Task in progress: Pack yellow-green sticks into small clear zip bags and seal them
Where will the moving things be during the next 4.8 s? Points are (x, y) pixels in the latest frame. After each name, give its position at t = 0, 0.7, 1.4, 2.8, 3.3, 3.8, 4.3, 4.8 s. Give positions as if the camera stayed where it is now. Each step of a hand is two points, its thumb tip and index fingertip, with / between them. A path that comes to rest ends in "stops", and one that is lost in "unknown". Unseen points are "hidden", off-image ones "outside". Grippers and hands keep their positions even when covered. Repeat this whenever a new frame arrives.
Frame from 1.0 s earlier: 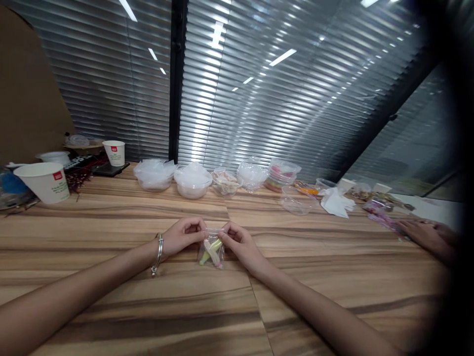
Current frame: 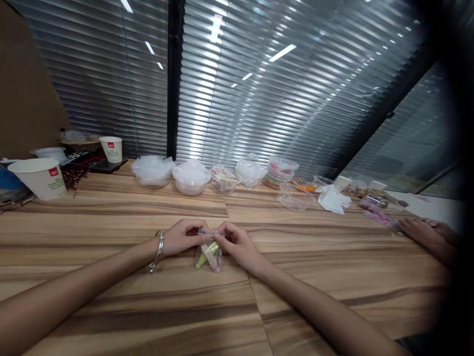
clear zip bag with yellow-green and beige sticks: (209, 252) (208, 251) (207, 254) (212, 233) (211, 234) (215, 221) (211, 225) (210, 230)
left hand: (213, 236)/(210, 241) (212, 234)/(208, 239) (212, 236)/(208, 240) (210, 222)/(207, 228) (211, 227)/(206, 229) (211, 234)/(214, 223) (212, 238)/(212, 224) (210, 234)/(209, 231)
right hand: (216, 235)/(218, 239) (217, 233)/(217, 239) (215, 236)/(217, 243) (223, 223)/(224, 229) (224, 223)/(224, 229) (216, 232)/(214, 231) (213, 234)/(209, 231) (212, 237)/(210, 237)

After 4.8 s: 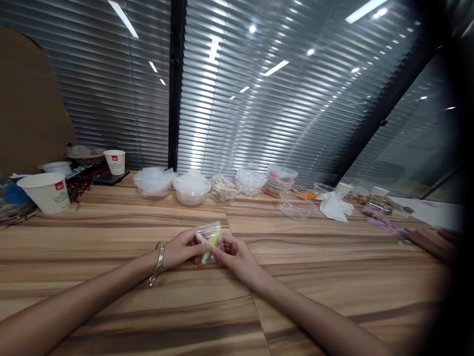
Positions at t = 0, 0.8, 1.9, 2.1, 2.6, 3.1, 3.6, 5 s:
left hand: (210, 246)/(209, 244) (209, 246)/(209, 243) (212, 252)/(214, 234) (211, 252)/(214, 235) (211, 250)/(213, 236) (210, 256)/(214, 248) (213, 251)/(214, 248) (210, 236)/(212, 237)
right hand: (212, 250)/(210, 250) (212, 252)/(205, 244) (216, 245)/(213, 243) (214, 245)/(215, 243) (214, 247)/(214, 238) (210, 261)/(209, 242) (218, 244)/(218, 239) (229, 228)/(227, 244)

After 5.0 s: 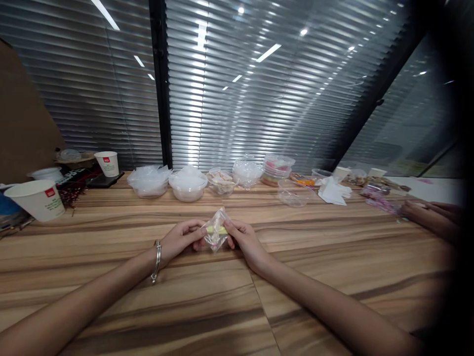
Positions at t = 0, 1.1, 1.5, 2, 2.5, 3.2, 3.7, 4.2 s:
clear zip bag with yellow-green and beige sticks: (216, 230) (209, 225) (209, 227) (210, 234) (208, 240) (212, 240) stops
left hand: (209, 231)/(212, 232) (201, 225)/(201, 218) (200, 221)/(201, 218) (201, 222)/(205, 220) (202, 222)/(203, 227) (205, 229)/(207, 237) stops
right hand: (227, 221)/(227, 238) (220, 233)/(224, 241) (218, 235)/(225, 245) (214, 246)/(221, 258) (210, 255)/(212, 273) (212, 251)/(218, 273) (211, 251)/(212, 268) (215, 250)/(222, 268)

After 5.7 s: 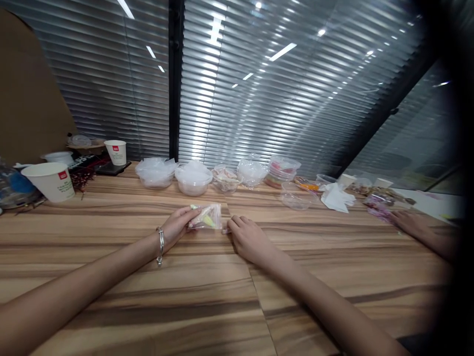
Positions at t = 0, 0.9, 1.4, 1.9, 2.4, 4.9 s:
clear zip bag with yellow-green and beige sticks: (207, 218) (229, 209) (236, 165) (228, 175) stops
right hand: (237, 234)/(231, 233) (243, 207)/(247, 216) (248, 163)/(248, 166) (238, 173)/(241, 174) (216, 166)/(219, 168) unknown

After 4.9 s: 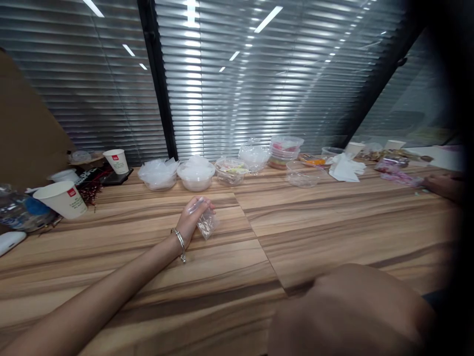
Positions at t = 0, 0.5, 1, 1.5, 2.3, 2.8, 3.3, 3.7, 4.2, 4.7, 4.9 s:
small clear zip bag: (205, 222) (206, 220) (214, 222) (221, 224) (214, 214) (214, 213) (215, 213) (220, 219) (226, 219) stops
short beige stick: hidden hidden (249, 206) (232, 230) hidden hidden (232, 212) (228, 214) (228, 215) (225, 215) (224, 217)

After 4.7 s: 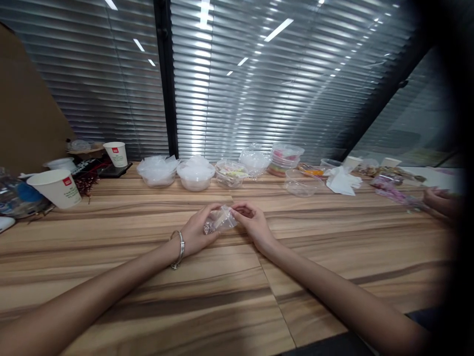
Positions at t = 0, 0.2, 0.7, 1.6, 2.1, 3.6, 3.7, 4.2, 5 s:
small clear zip bag: (221, 220) (220, 219) (219, 217) (223, 208) (222, 207) (217, 226) (217, 227) (219, 229) (220, 235)
short beige stick: (221, 219) (220, 220) (221, 219) (224, 210) (222, 208) (216, 228) (216, 229) (220, 232) (220, 237)
left hand: (221, 231)/(224, 206) (220, 230)/(224, 206) (217, 216)/(218, 202) (213, 212)/(210, 197) (215, 214)/(213, 208) (216, 214)/(222, 212) (217, 215)/(222, 212) (218, 217)/(225, 213) (219, 218)/(222, 220)
right hand: (234, 211)/(233, 207) (234, 211)/(228, 210) (233, 212)/(232, 207) (235, 211)/(236, 200) (240, 206)/(236, 199) (228, 221)/(221, 210) (227, 222)/(221, 211) (228, 222)/(223, 213) (225, 226)/(218, 219)

